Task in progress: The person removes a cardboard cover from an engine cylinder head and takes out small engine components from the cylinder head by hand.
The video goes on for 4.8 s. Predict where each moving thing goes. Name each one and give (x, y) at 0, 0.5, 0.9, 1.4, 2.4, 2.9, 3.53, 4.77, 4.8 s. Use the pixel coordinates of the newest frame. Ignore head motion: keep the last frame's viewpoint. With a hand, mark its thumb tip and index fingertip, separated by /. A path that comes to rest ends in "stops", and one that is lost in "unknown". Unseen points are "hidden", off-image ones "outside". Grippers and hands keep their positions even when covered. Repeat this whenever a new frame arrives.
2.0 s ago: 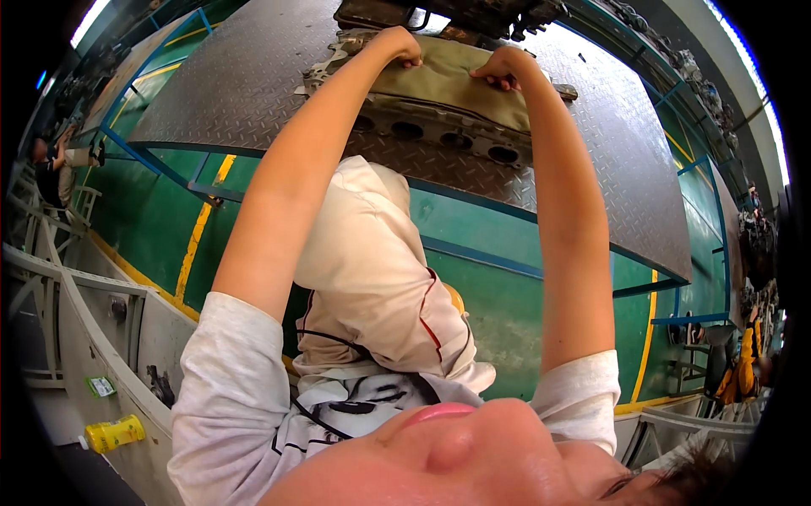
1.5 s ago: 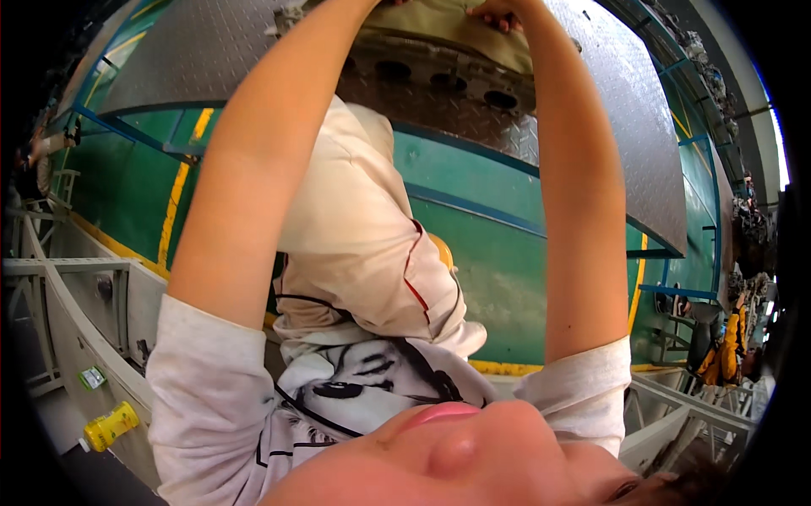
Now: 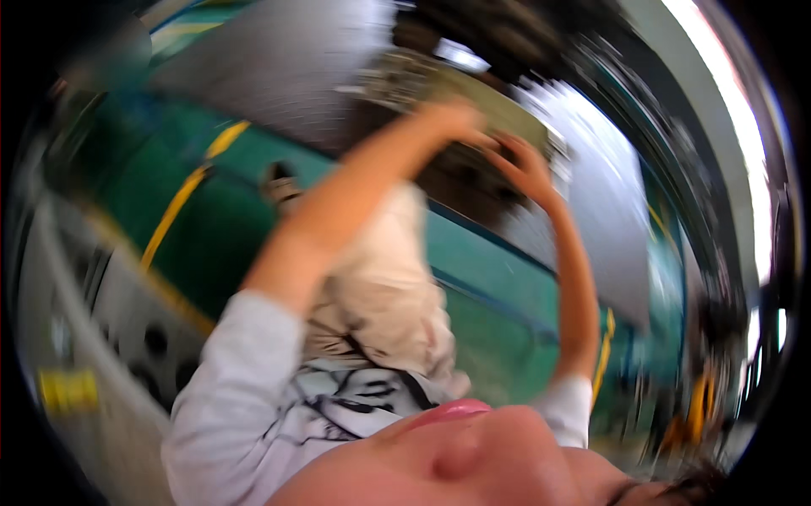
left hand: (488, 147)/(460, 128) (497, 168)/(485, 115) (482, 164)/(480, 128) (505, 155)/(488, 137) (458, 96)/(464, 94) (339, 123)/(349, 116) (392, 338)/(408, 340) (306, 169)/(315, 180) (332, 144)/(343, 154)
right hand: (494, 156)/(496, 140) (515, 158)/(515, 148) (514, 163)/(511, 150) (526, 152)/(525, 149) (538, 149)/(540, 145) (545, 147)/(544, 133) (514, 125)/(515, 113) (488, 128)/(504, 124) (489, 129)/(506, 125)

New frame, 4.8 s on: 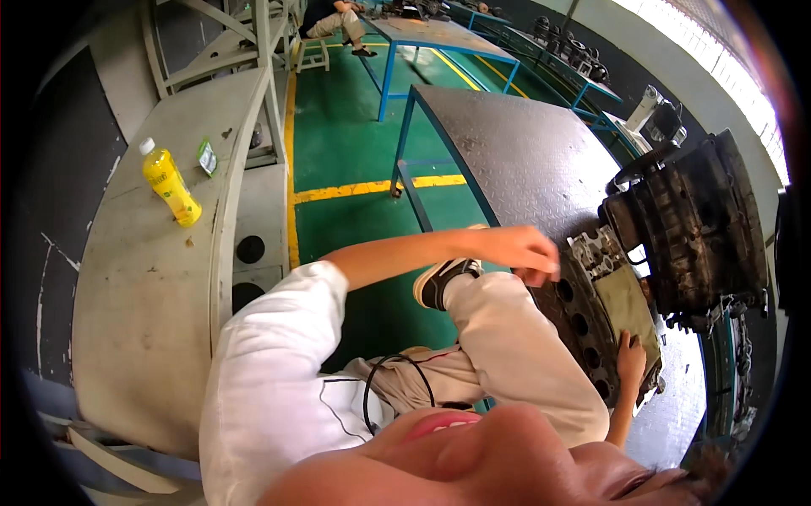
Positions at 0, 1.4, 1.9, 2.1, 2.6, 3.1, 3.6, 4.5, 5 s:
left hand: (553, 270)/(549, 280) (625, 303)/(618, 292) (625, 298)/(630, 284) (624, 293)/(629, 280) (623, 310)/(627, 296) (635, 338)/(633, 315) (639, 342)/(631, 324) (643, 389)/(664, 373) (656, 375)/(666, 368)
right hand: (627, 332)/(637, 336) (621, 316)/(623, 319) (620, 310)/(622, 321) (627, 308)/(632, 315) (624, 313)/(623, 314) (643, 312)/(645, 301) (646, 303)/(650, 303) (625, 291)/(623, 296) (633, 275)/(622, 292)

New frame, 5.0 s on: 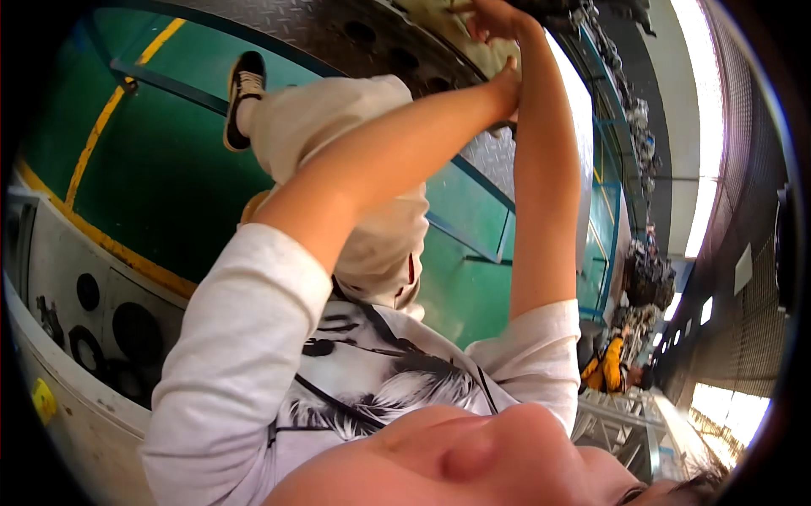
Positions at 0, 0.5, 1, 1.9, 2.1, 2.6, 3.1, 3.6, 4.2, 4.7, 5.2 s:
olive-green cover sheet: (466, 23) (493, 66) (474, 45) (473, 45) (480, 44) (485, 46) (483, 42) (488, 50) (482, 46) (530, 46) (554, 82)
left hand: (545, 100)/(553, 89) (561, 121)/(552, 124) (551, 114)/(554, 108) (543, 113)/(552, 105) (541, 123)/(543, 117) (531, 139)/(528, 134) (525, 153)/(529, 147) (478, 69)/(482, 57) (411, 24)/(415, 12) (445, 9)/outside outside
right hand: outside/(450, 17) (466, 12)/(459, 30) (450, 7)/(445, 20) (428, 6)/(434, 22) (424, 17)/(436, 32) (412, 29)/(443, 15) (435, 65)/(433, 32) (523, 107)/(527, 100) (520, 117)/(522, 111) (595, 69)/(596, 68) (647, 115)/(644, 115)

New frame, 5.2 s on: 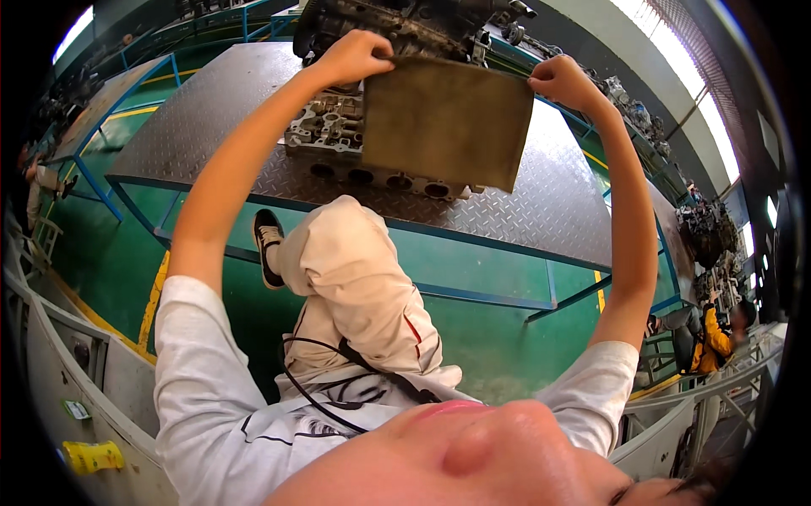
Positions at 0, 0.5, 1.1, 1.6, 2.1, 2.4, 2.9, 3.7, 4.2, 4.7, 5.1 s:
olive-green cover sheet: (446, 123) (459, 74) (401, 56) (400, 115) (387, 111) stops
left hand: (389, 65)/(384, 55) (402, 29)/(398, 21) (355, 33)/(351, 29) (359, 120)/(358, 117) (373, 152)/(378, 140) (378, 151)/(379, 139) (384, 136)/(373, 127) (370, 125)/(375, 124) (379, 129)/(378, 127) (381, 135)/(382, 134) (379, 134)/(383, 132)
right hand: (533, 83)/(535, 85) (546, 60)/(548, 60) (475, 57)/(479, 56) (442, 142)/(448, 139) (416, 160)/(428, 151) (414, 158)/(426, 150) (421, 154)/(431, 146) (418, 134)/(413, 121) (421, 139)/(417, 123) (417, 139)/(423, 132) (418, 137)/(421, 131)

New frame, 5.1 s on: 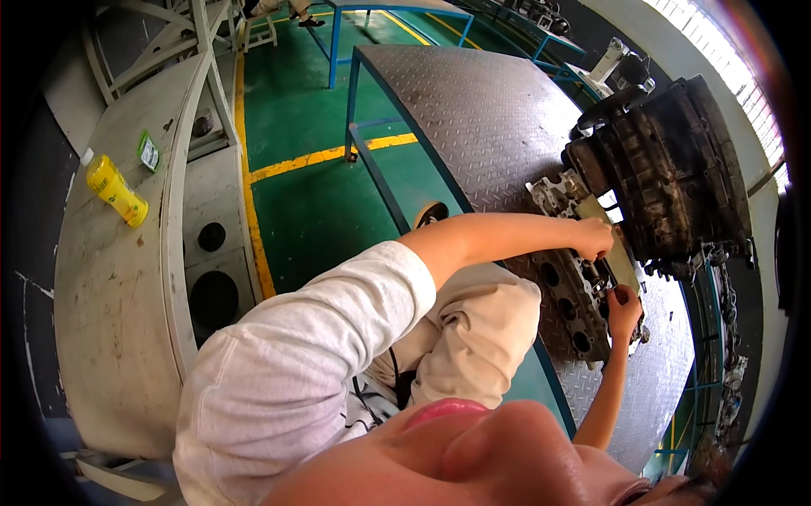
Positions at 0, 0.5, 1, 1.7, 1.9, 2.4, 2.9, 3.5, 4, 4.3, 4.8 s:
left hand: (592, 258)/(595, 259) (593, 258)/(594, 259) (592, 280)/(598, 273) (586, 263)/(593, 261) (588, 265)/(593, 258) (596, 257)/(597, 250) (589, 289)/(593, 275) (588, 285)/(590, 276) (588, 283)/(593, 276) (596, 291)/(600, 278) (599, 287)/(600, 275)
right hand: (613, 291)/(619, 289) (613, 295)/(619, 290) (608, 320)/(617, 312) (601, 321)/(611, 316) (604, 321)/(614, 316) (609, 320)/(620, 320) (609, 326)/(622, 333) (626, 309)/(629, 311) (624, 308)/(627, 313) (630, 300)/(633, 302) (617, 293)/(622, 285)

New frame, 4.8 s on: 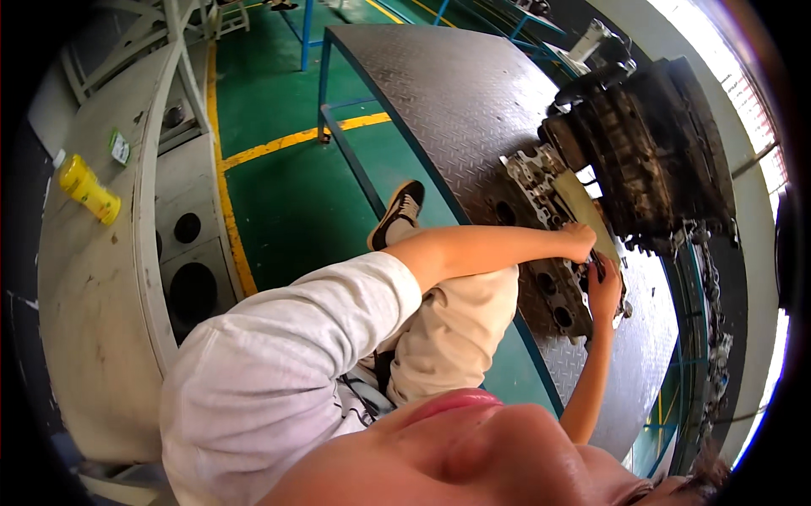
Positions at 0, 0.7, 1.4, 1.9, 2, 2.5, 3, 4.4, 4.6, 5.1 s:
left hand: (577, 259)/(578, 248) (583, 253)/(581, 252) (585, 255)/(586, 250) (581, 259)/(584, 255) (579, 260)/(583, 256) (581, 267)/(586, 259) (581, 248)/(591, 247) (569, 233)/(567, 231) (581, 252)/(584, 247) (584, 263)/(591, 254)
right hand: (596, 265)/(601, 257) (603, 289)/(604, 286) (602, 294)/(605, 287) (602, 292)/(605, 287) (599, 290)/(602, 286) (603, 297)/(612, 288) (606, 306)/(611, 288) (593, 264)/(598, 257) (588, 260)/(593, 252) (593, 262)/(598, 261)

